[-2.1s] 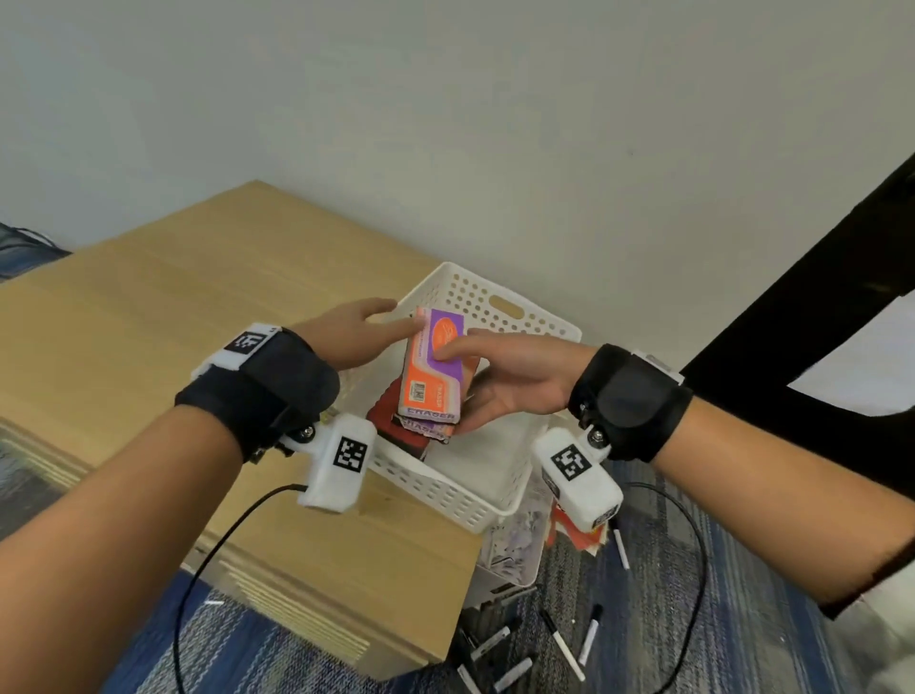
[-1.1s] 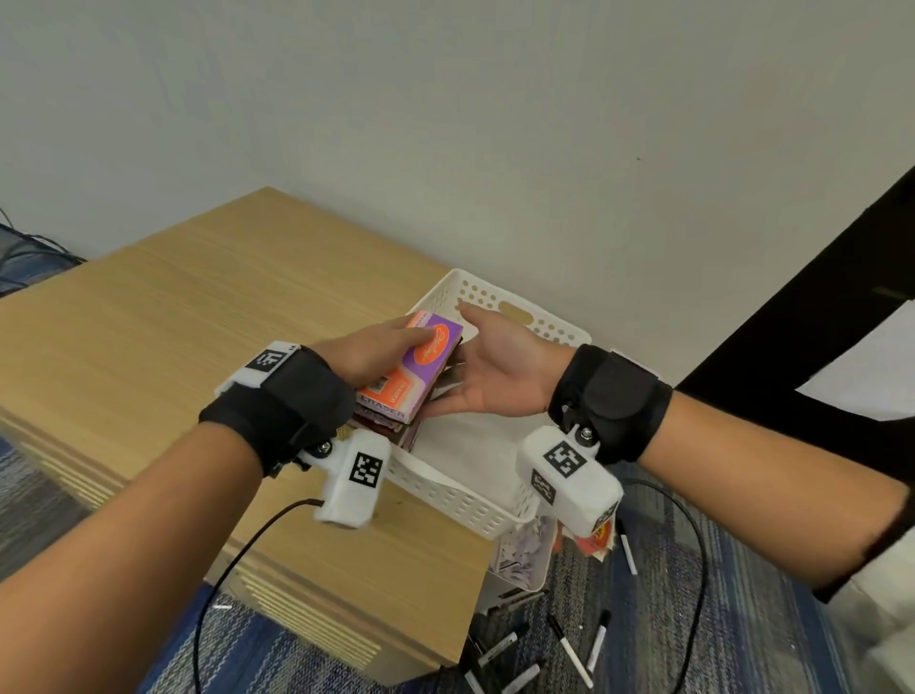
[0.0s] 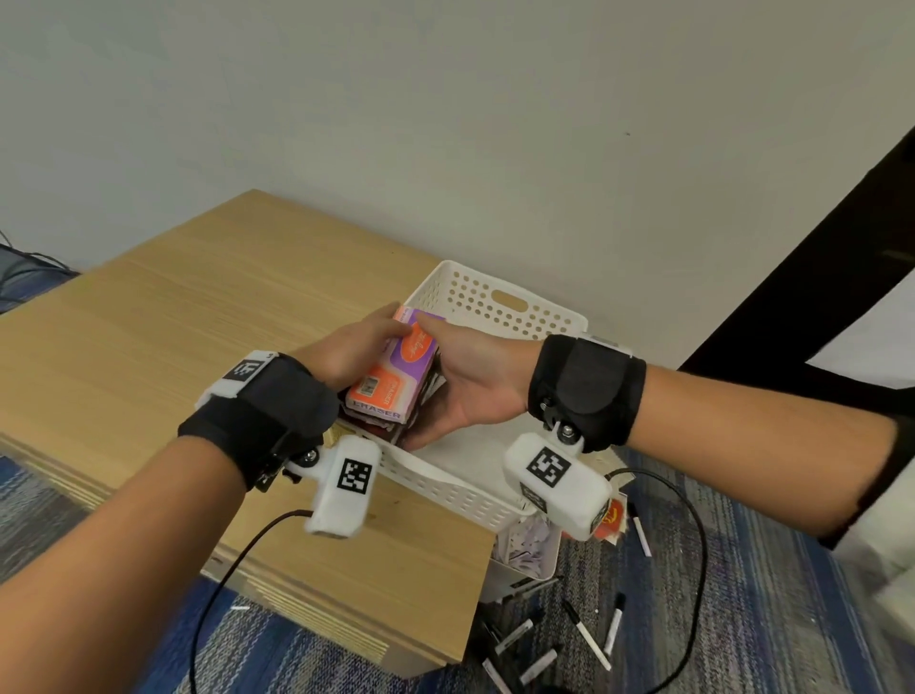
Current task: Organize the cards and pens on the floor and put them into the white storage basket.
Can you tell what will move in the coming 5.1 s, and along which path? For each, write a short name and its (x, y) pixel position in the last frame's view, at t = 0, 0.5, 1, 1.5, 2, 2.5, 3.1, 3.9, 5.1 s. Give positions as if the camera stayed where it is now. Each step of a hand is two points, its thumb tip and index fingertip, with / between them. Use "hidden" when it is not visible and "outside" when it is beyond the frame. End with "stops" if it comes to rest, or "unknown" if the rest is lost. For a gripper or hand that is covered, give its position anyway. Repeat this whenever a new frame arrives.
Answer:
white marker with black cap: (615, 624) (615, 624) (615, 624) (615, 624) (618, 623) (565, 631) (525, 645) (478, 667) (470, 671)
white marker with black cap: (588, 635) (588, 635) (588, 635) (588, 635) (588, 635) (588, 635) (551, 623) (508, 683) (506, 684)
white marker with black cap: (540, 664) (540, 664) (540, 664) (540, 664) (540, 664) (540, 664) (540, 664) (540, 664) (522, 647)
white marker with black cap: (493, 673) (493, 673) (493, 673) (493, 673) (493, 673) (493, 673) (493, 673) (519, 632) hidden
left hand: (411, 327)/(428, 325) (404, 314)/(420, 344) (653, 261)/(657, 234) (672, 474)/(683, 465) (562, 625)/(569, 627) (575, 615)/(577, 633) (543, 619)/(542, 634) (492, 649)/(504, 659) (487, 672)/(485, 676)
right hand: (395, 320)/(366, 381) (417, 319)/(393, 363) (675, 270)/(671, 285) (706, 528)/(699, 543) (610, 627)/(623, 651) (587, 647)/(582, 643) (565, 642)/(561, 636) (544, 657)/(540, 649) (527, 662)/(527, 642)

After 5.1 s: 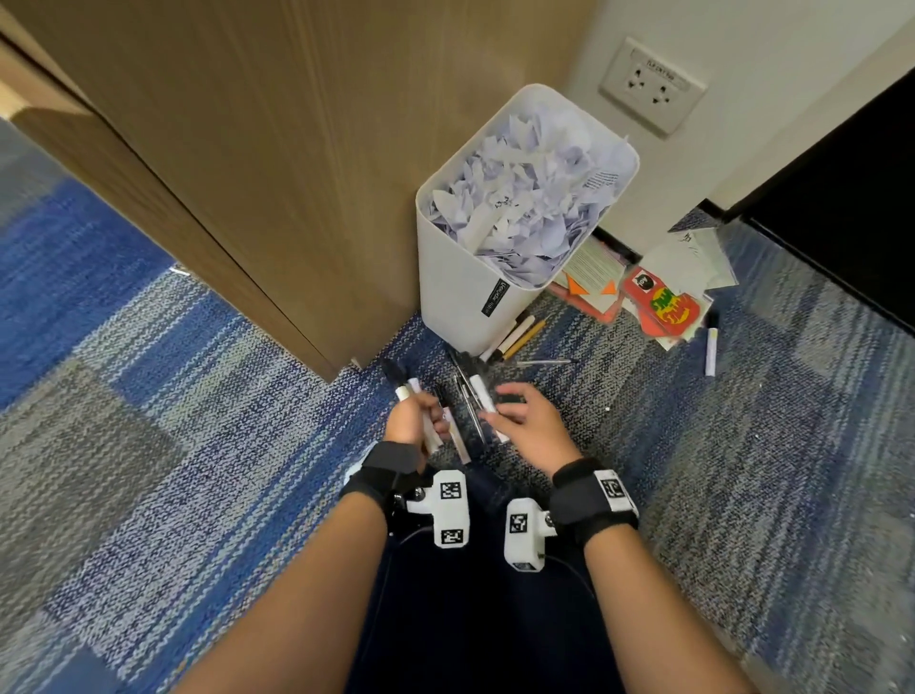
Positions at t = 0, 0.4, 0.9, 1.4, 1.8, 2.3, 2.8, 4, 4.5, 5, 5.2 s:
white marker with black cap: (409, 401) (389, 395) (373, 398) (388, 399) (390, 398) (391, 395) (414, 391) hidden hidden hidden hidden
white marker with black cap: hidden hidden (460, 407) (420, 415) (420, 424) hidden hidden hidden hidden hidden hidden
white marker with black cap: (483, 398) (424, 405) hidden hidden hidden hidden hidden hidden hidden hidden hidden
slim pen with black cap: (466, 401) (466, 401) (466, 401) (467, 393) (465, 396) (419, 396) (435, 383) hidden hidden hidden hidden
slim pen with black cap: hidden (468, 380) (468, 380) (468, 380) (468, 380) (469, 378) (484, 396) hidden hidden hidden hidden
thin clear pen: (545, 362) (545, 362) (545, 362) (545, 362) (545, 362) (545, 362) (545, 362) (478, 403) hidden hidden hidden
yellow-brown pen: (525, 338) (525, 338) (525, 338) (525, 338) (525, 338) (525, 338) (525, 338) (525, 338) (530, 351) (505, 373) (489, 380)
left hand: (430, 409)/(423, 408) (425, 372)/(420, 408) (404, 377)/(399, 406) (430, 380)/(423, 420) (428, 389)/(425, 399) (441, 387)/(436, 409) (479, 388)/(453, 414) (485, 371)/(472, 408) (455, 370)/(454, 396) (482, 367)/(471, 397) (502, 372)/(486, 401)
right hand: (484, 414)/(494, 397) (460, 413)/(458, 415) (464, 434)/(472, 439) (473, 426)/(481, 423) (470, 432)/(472, 432) (478, 408)/(486, 404) (500, 415)/(501, 413) (498, 401)/(494, 399) (524, 352)/(532, 349) (503, 390)/(507, 375) (495, 410)/(491, 396)

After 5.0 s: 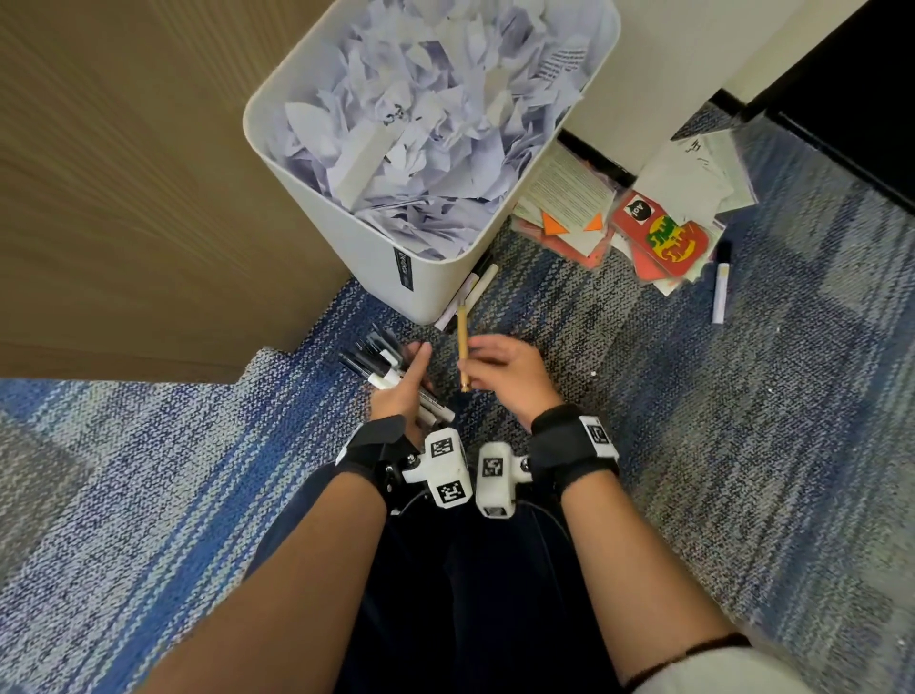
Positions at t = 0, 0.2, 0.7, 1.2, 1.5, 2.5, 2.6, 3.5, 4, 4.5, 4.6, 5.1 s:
white marker with black cap: (721, 283) (721, 283) (721, 283) (721, 283) (721, 283) (721, 283) (721, 283) (696, 344) (911, 215) hidden hidden hidden
white marker with black cap: (479, 289) (479, 289) (470, 309) (494, 367) (427, 389) hidden hidden hidden hidden hidden hidden hidden
white marker with black cap: (457, 299) (457, 299) (457, 299) (457, 299) (457, 299) (495, 390) (517, 404) (591, 367) (795, 208) hidden hidden hidden
yellow-brown pen: (463, 345) (443, 356) (384, 370) (408, 372) (393, 373) (458, 360) (476, 356) (534, 316) hidden hidden hidden hidden
left hand: (430, 344)/(424, 378) (454, 350)/(442, 382) (407, 348)/(412, 373) (436, 365)/(439, 382) (424, 360)/(430, 394) (500, 374)/(501, 393) (513, 369)/(507, 393) (590, 338)/(590, 345) (875, 169)/(848, 193) unknown
right hand: (461, 368)/(466, 347) (451, 394)/(447, 375) (495, 314)/(472, 288) (491, 388)/(500, 378) (438, 389)/(430, 381) (510, 416)/(503, 391) (532, 404)/(523, 392) (692, 374)/(682, 360) (880, 263)/(879, 188) unknown

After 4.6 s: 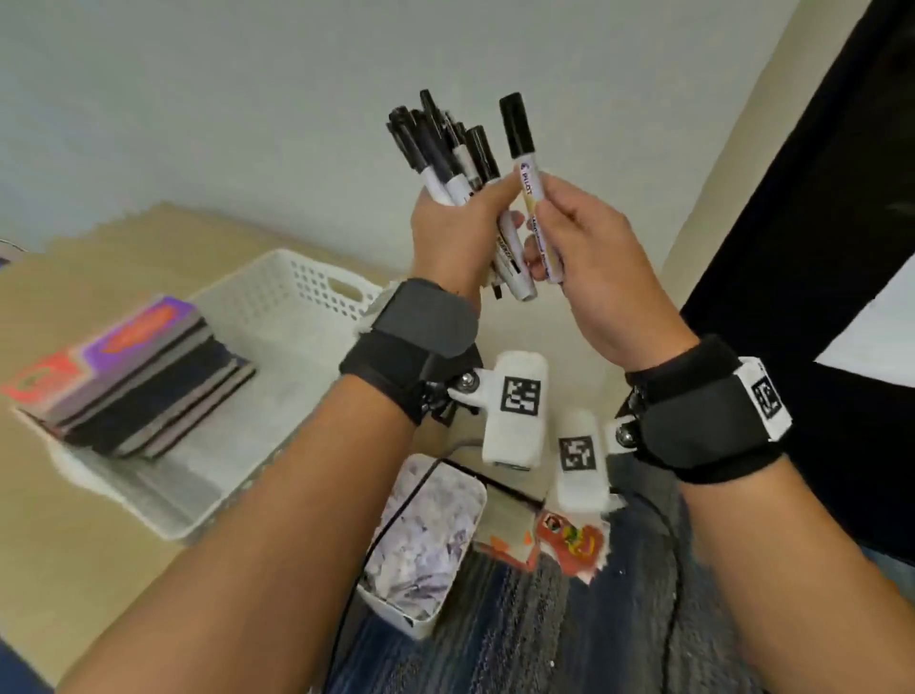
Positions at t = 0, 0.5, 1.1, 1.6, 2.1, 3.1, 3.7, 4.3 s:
white marker with black cap: (530, 187) (310, 172) hidden hidden hidden hidden hidden hidden
left hand: (526, 182)/(498, 191) (318, 139)/(296, 128) (276, 418)/(256, 404) (233, 318)/(237, 295) (168, 314)/(165, 341) (166, 312)/(168, 347) (164, 312)/(164, 348) (159, 309)/(160, 346)
right hand: (542, 201)/(511, 171) (298, 188)/(285, 204) (343, 334)/(338, 327) (334, 340)/(329, 333) (245, 373)/(276, 320) (278, 387)/(323, 374) (289, 409)/(296, 420) (250, 365)/(246, 365)

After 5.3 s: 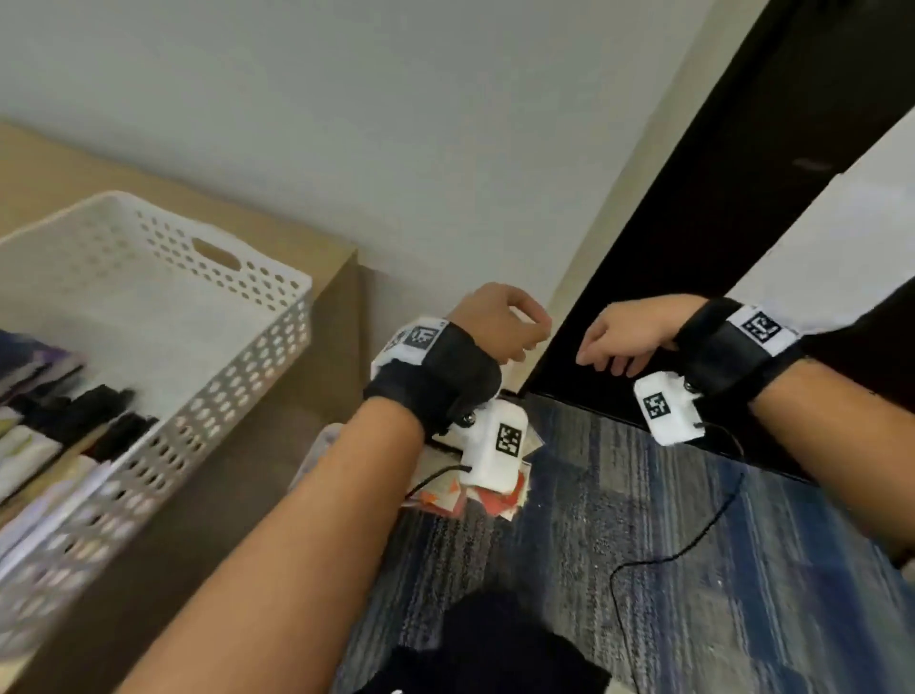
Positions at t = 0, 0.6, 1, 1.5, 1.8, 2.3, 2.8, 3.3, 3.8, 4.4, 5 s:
stack of pale printed cards: (440, 489) (440, 489) (427, 469) (428, 476) (421, 486) (489, 483) (511, 485) (532, 499) (559, 517) (574, 508) (590, 491)
stack of red Pringles cards: (500, 494) (500, 494) (495, 480) (499, 472) (510, 473) (557, 491) (623, 520) stops
orange card with dark print: hidden (433, 494) (446, 491) (448, 475) (441, 479) (493, 518) (515, 515) hidden hidden hidden (563, 517)
left hand: (548, 331)/(547, 330) (446, 508)/(428, 511) (437, 472)/(409, 494) (430, 472)/(408, 488) (433, 488)/(417, 510) (471, 498)/(465, 491) (485, 478)/(490, 477) (529, 500)/(513, 486) (553, 497)/(556, 491) (545, 497)/(557, 507) (500, 471)/(487, 455)
right hand: (573, 360)/(581, 366) (528, 501)/(533, 487) (495, 474)/(504, 429) (508, 455)/(501, 450) (522, 471)/(523, 469) (520, 474)/(513, 452) (531, 487)/(529, 469) (541, 514)/(553, 475) (559, 528)/(547, 505) (577, 510)/(564, 492) (590, 502)/(586, 483)

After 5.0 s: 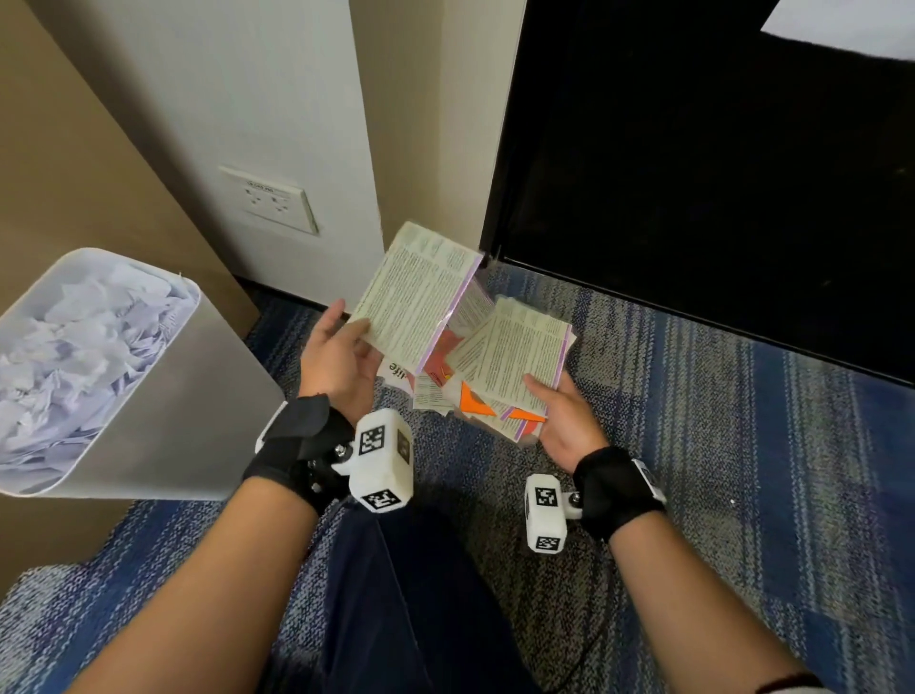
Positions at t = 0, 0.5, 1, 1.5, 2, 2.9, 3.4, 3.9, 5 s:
stack of pale printed cards: (508, 358) (465, 363) (409, 366) (354, 357) (368, 391) (349, 409) (350, 434) (349, 431) (372, 371)
stack of red Pringles cards: (443, 358) (443, 358) (443, 358) (443, 358) (443, 358) (439, 351) (430, 357) (399, 363) (429, 370)
orange card with dark print: (480, 401) (468, 421) (430, 433) (412, 406) (491, 330) (358, 418) (356, 439) (357, 439) (377, 397)
left hand: (364, 326)/(349, 304) (459, 386)/(419, 341) (408, 352)/(411, 356) (344, 344)/(357, 347) (367, 364)/(368, 356) (360, 391)/(355, 397) (345, 426)/(349, 436) (348, 420)/(345, 435) (388, 365)/(393, 356)
right hand: (524, 380)/(526, 357) (504, 363)/(493, 342) (446, 368)/(434, 331) (445, 365)/(438, 358) (502, 282)/(488, 282) (425, 375)/(442, 359) (452, 396)/(481, 344) (410, 390)/(446, 353) (443, 371)/(452, 359)

